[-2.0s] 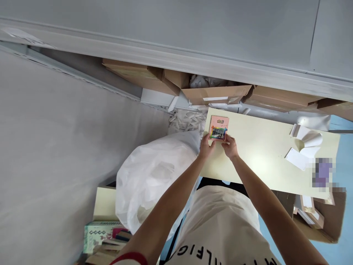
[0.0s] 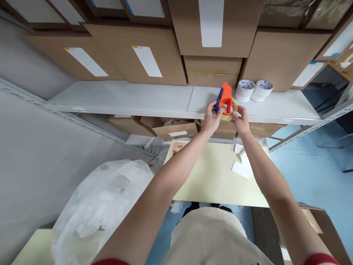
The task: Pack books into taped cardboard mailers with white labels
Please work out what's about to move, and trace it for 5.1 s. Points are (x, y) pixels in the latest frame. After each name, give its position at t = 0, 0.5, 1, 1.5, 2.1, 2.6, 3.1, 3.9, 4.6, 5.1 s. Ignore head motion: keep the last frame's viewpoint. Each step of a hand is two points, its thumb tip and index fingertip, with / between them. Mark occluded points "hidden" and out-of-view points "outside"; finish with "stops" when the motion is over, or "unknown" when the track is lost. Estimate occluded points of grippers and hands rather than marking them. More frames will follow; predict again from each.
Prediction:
orange and blue tape dispenser: (225, 101) (229, 166) (230, 175) (232, 174) (233, 177) stops
white foam wrapping sheet: hidden hidden hidden hidden hidden hidden (92, 227) (40, 237) (27, 233) (28, 220)
left hand: (223, 107)/(218, 101) (227, 173)/(224, 166) (228, 179)/(225, 175) (228, 180)/(225, 175) (171, 205)/(170, 198) (103, 233)/(107, 222) (76, 244)/(86, 236) outside (31, 209)/(42, 199) outside
right hand: (232, 111)/(235, 106) (236, 175)/(238, 169) (235, 183)/(236, 179) (238, 182)/(241, 178) (211, 181)/(214, 173) (126, 215)/(120, 215) (98, 223)/(93, 227) outside/(11, 226) outside (53, 220)/(85, 204)

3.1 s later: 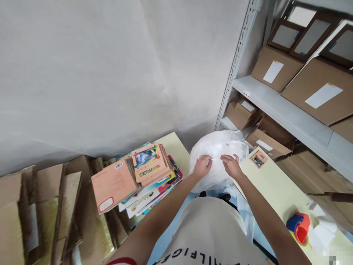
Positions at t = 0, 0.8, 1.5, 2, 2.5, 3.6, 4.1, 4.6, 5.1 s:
white foam wrapping sheet: (216, 159) (244, 153) (276, 156) (288, 152) (284, 145) (232, 159) (233, 166) (239, 168) (239, 168)
left hand: (211, 161)/(213, 161) (219, 141)/(220, 135) (231, 133)/(237, 132) (221, 102)/(230, 99) (236, 95)/(241, 93) (247, 191)/(248, 178) (252, 194)/(249, 179) (255, 172)/(251, 165) (252, 161)/(253, 158)
right hand: (224, 162)/(217, 160) (262, 148)/(263, 144) (324, 157)/(330, 156) (346, 175)/outside outside (261, 208)/(267, 199) (262, 211)/(270, 204) (264, 190)/(267, 186) (260, 163)/(259, 164)

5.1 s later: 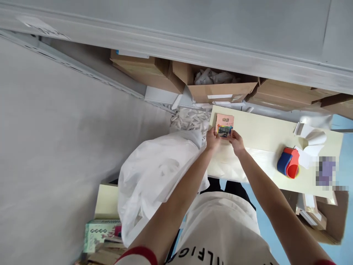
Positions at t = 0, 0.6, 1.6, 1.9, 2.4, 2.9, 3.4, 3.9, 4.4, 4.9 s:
small pink picture book: (224, 126) (252, 158) (257, 161) (254, 161) (278, 163) (255, 164) (254, 163) (270, 163) (256, 157) (268, 164)
white foam wrapping sheet: (207, 158) (207, 158) (210, 157) (212, 157) (219, 161) (212, 159) (215, 158) (228, 153) (227, 150) (239, 164)
left hand: (219, 134)/(219, 128) (242, 164)/(245, 158) (252, 178)/(253, 166) (251, 179)/(252, 166) (280, 174)/(276, 171) unknown
right hand: (228, 135)/(229, 133) (261, 165)/(259, 163) (263, 169)/(264, 166) (262, 170)/(265, 169) (267, 178)/(270, 172) (258, 172)/(253, 166) (261, 173)/(261, 165) (270, 175)/(269, 167) (255, 171)/(259, 163) (272, 176)/(271, 169)

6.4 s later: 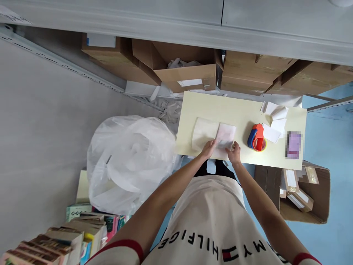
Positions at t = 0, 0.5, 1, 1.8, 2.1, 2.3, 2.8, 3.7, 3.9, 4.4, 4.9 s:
white foam wrapping sheet: (213, 137) (215, 139) (215, 139) (194, 104) stops
left hand: (216, 139)/(216, 147) (217, 138)/(222, 143) (207, 146)/(206, 145) (189, 114)/(187, 111) (189, 113)/(188, 111) (188, 118)/(187, 116) (187, 170)/(187, 167) outside outside outside outside
right hand: (225, 147)/(232, 141) (218, 146)/(221, 140) (216, 152)/(217, 145) (193, 121)/(197, 113) (193, 122)/(198, 112) (195, 130)/(200, 120) (204, 159)/(204, 153) outside outside outside outside

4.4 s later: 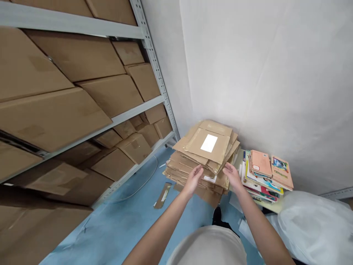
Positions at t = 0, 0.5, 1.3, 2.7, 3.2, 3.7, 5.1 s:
brown cardboard mailer box with white label: (208, 144) (208, 143) (197, 171) outside outside outside outside
left hand: (204, 169)/(202, 166) (203, 158)/(201, 159) (171, 160)/(172, 161) outside outside outside outside
right hand: (222, 169)/(225, 164) (218, 159)/(218, 160) (233, 195)/(242, 185) unknown

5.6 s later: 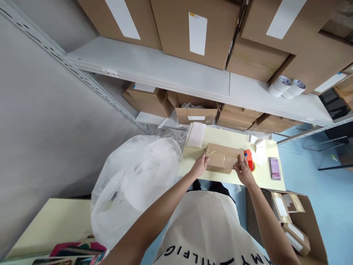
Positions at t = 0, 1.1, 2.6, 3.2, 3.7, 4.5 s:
orange and blue tape dispenser: (249, 160) (249, 160) (241, 154) (242, 158) (237, 159) (233, 157)
left hand: (209, 157)/(206, 148) (223, 162)/(222, 150) (232, 170)/(232, 158) (232, 149)/(232, 154) (209, 152)/(208, 158) (212, 153)/(212, 149)
right hand: (235, 166)/(238, 154) (233, 164)/(238, 152) (248, 147)/(247, 153) (249, 151)/(253, 160) (242, 153)/(248, 162) (239, 152)/(245, 161)

